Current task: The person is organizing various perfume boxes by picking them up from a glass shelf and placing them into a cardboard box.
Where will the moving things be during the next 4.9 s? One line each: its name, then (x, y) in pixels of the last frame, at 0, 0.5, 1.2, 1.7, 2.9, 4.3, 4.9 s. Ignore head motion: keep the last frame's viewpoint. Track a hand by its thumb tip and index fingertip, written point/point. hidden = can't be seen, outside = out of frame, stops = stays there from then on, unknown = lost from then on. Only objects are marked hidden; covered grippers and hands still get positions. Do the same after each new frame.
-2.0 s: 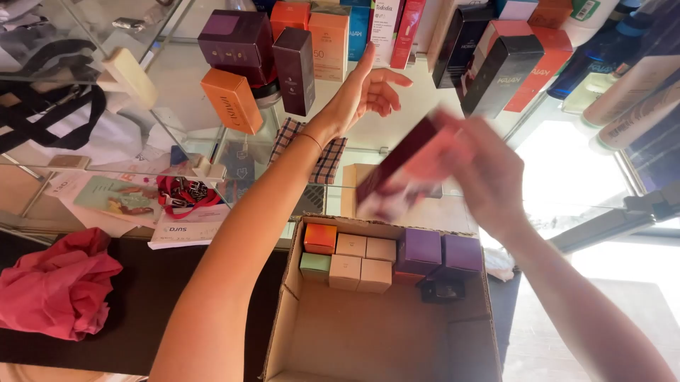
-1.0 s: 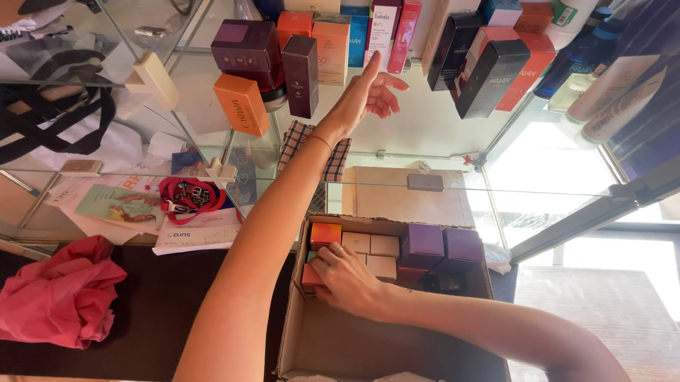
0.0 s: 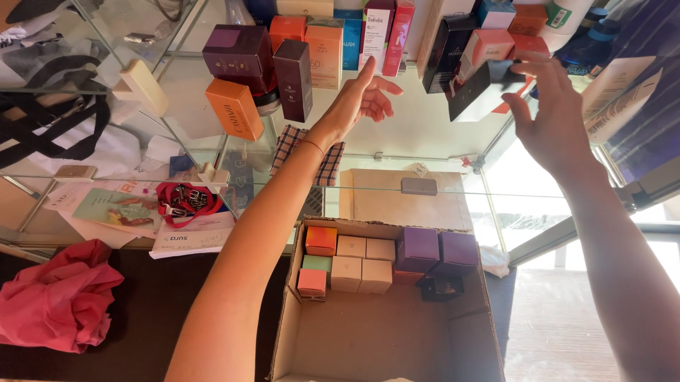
dark Kaiak perfume box: (484, 90) (421, 100) (403, 96) (404, 96) (397, 89) (411, 95) (407, 96)
left hand: (371, 61)/(403, 97) (378, 65)/(401, 89) (396, 80)/(404, 96) (397, 84)/(402, 100) (386, 72)/(401, 95) (407, 106)/(406, 112) (404, 105)/(411, 107)
right hand: (509, 95)/(515, 69) (450, 87)/(451, 64) (429, 81)/(429, 69) (430, 79)/(430, 69) (427, 83)/(426, 63) (426, 84)/(433, 64) (436, 79)/(430, 63)

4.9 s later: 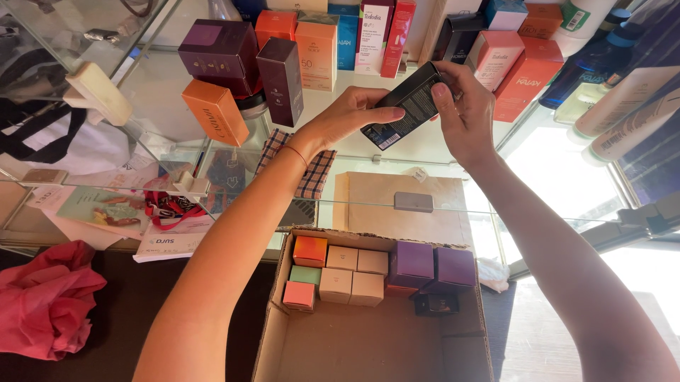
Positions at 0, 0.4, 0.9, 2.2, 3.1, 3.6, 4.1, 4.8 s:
dark Kaiak perfume box: (405, 106) (423, 110) (381, 310) (327, 307) stops
pink and maroon box: (493, 59) (493, 59) (493, 59) (493, 59) (426, 98) (409, 104) (410, 106) (397, 102)
left hand: (402, 113)/(410, 115) (384, 85)/(411, 97) (375, 73)/(403, 105) (376, 72)/(399, 114) (403, 114)/(410, 99) (402, 108)/(407, 104) (401, 111)/(408, 106) (382, 78)/(400, 102)
right hand: (438, 87)/(432, 68) (440, 100)/(455, 69) (377, 331)/(377, 283) (461, 117)/(472, 93) (446, 81)/(462, 67) (437, 81)/(439, 68) (441, 81)/(439, 70) (412, 113)/(426, 55)

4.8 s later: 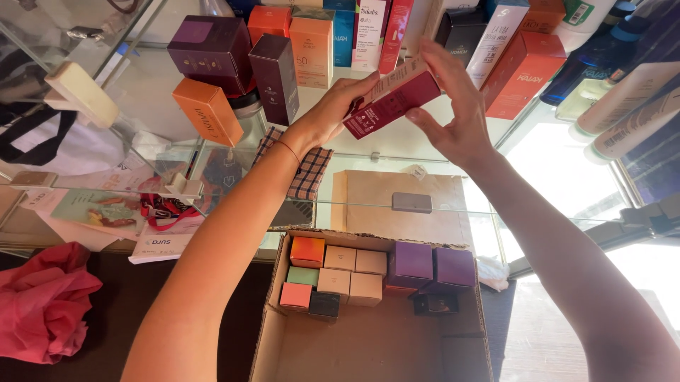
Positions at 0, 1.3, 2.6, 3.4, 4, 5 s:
pink and maroon box: (393, 99) (412, 100) (410, 102) (378, 248) (289, 330) (291, 319)
left hand: (378, 74)/(397, 99) (397, 107)/(406, 106) (397, 109)/(407, 103) (378, 72)/(401, 107) (380, 74)/(397, 110) (381, 76)/(394, 113)
right hand: (408, 111)/(423, 50) (452, 75)/(441, 61) (453, 75)/(440, 65) (394, 249)/(392, 203) (297, 345)/(300, 324) (427, 113)/(424, 109)

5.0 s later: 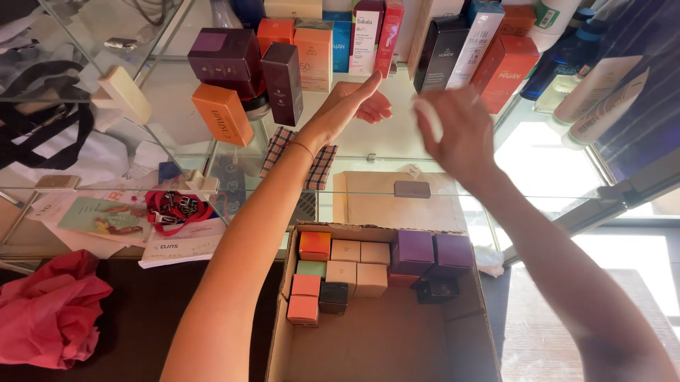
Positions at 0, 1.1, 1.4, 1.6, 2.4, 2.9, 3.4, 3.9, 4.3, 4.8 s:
black Homem box: (440, 53) (427, 75) (422, 85) (420, 86) (418, 90) (401, 88) (416, 87) stops
left hand: (379, 76)/(391, 110) (396, 110)/(387, 76) (398, 122)/(400, 99) (400, 123)/(399, 106) (400, 125)/(396, 109) (377, 80)/(387, 101) (387, 88)/(396, 107) (393, 102)/(401, 110) (397, 109)/(399, 117) (395, 106)/(403, 110)
right hand: (421, 107)/(417, 103) (433, 70)/(441, 57) (440, 68)/(445, 57) (441, 68)/(443, 57) (454, 67)/(441, 57) (425, 99)/(433, 54) (444, 82)/(440, 48) (446, 77)/(438, 48) (449, 77)/(439, 46) (433, 85)/(441, 45)

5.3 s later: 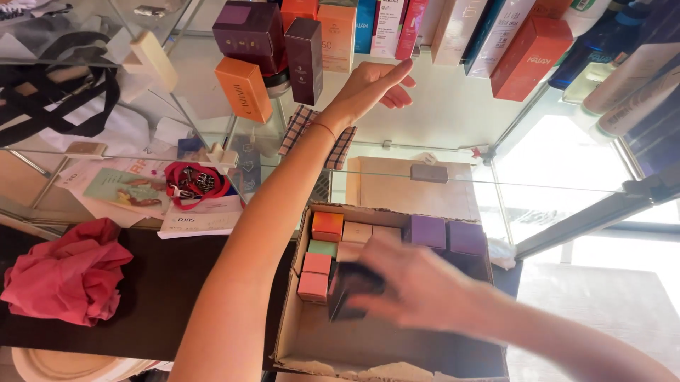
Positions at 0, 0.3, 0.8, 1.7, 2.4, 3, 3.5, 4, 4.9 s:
black Homem box: (354, 290) (312, 317) (304, 307) stops
red-orange Kaiak perfume box: (529, 59) (529, 59) (529, 59) (529, 59) (514, 72) (424, 70) (422, 71) (422, 72) (410, 59)
left hand: (409, 64)/(415, 90) (408, 65)/(414, 93) (410, 67)/(413, 94) (412, 75)/(410, 94) (413, 80)/(408, 92) (415, 91)/(410, 60) (414, 88)/(411, 63) (413, 88)/(411, 65) (386, 47)/(405, 66)
right hand: (353, 304)/(337, 249) (312, 336)/(318, 305) (298, 326)/(306, 290) (492, 84)/(544, 27) (510, 77)/(534, 42) (439, 42)/(442, 27) (455, 41)/(446, 33) (455, 41)/(447, 34) (438, 58)/(444, 20)

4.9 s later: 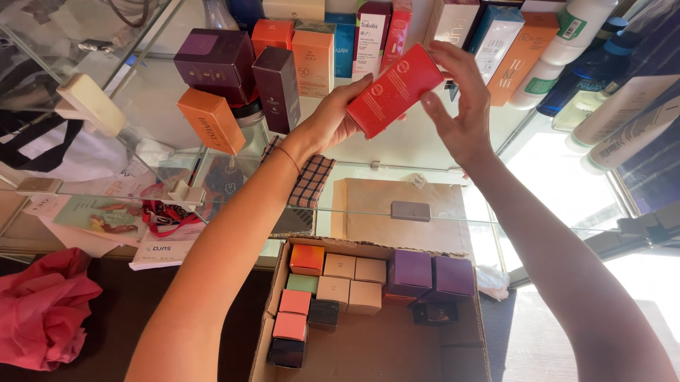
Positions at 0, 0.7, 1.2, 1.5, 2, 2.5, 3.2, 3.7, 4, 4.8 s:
red-orange Kaiak perfume box: (395, 91) (417, 101) (415, 105) (412, 106) (413, 107) (418, 108) (433, 364) (430, 339) stops
left hand: (371, 77)/(392, 95) (385, 91)/(402, 106) (397, 128)/(404, 103) (397, 128)/(405, 104) (397, 129)/(405, 105) (398, 127)/(406, 106) (394, 106)/(400, 118) stops
right hand: (424, 93)/(430, 53) (431, 84)/(438, 52) (441, 75)/(431, 56) (453, 72)/(433, 56) (458, 73)/(433, 57) (432, 84)/(436, 51) outside/(415, 332) (441, 343)/(433, 341) (451, 339)/(435, 342) (440, 351)/(428, 331)

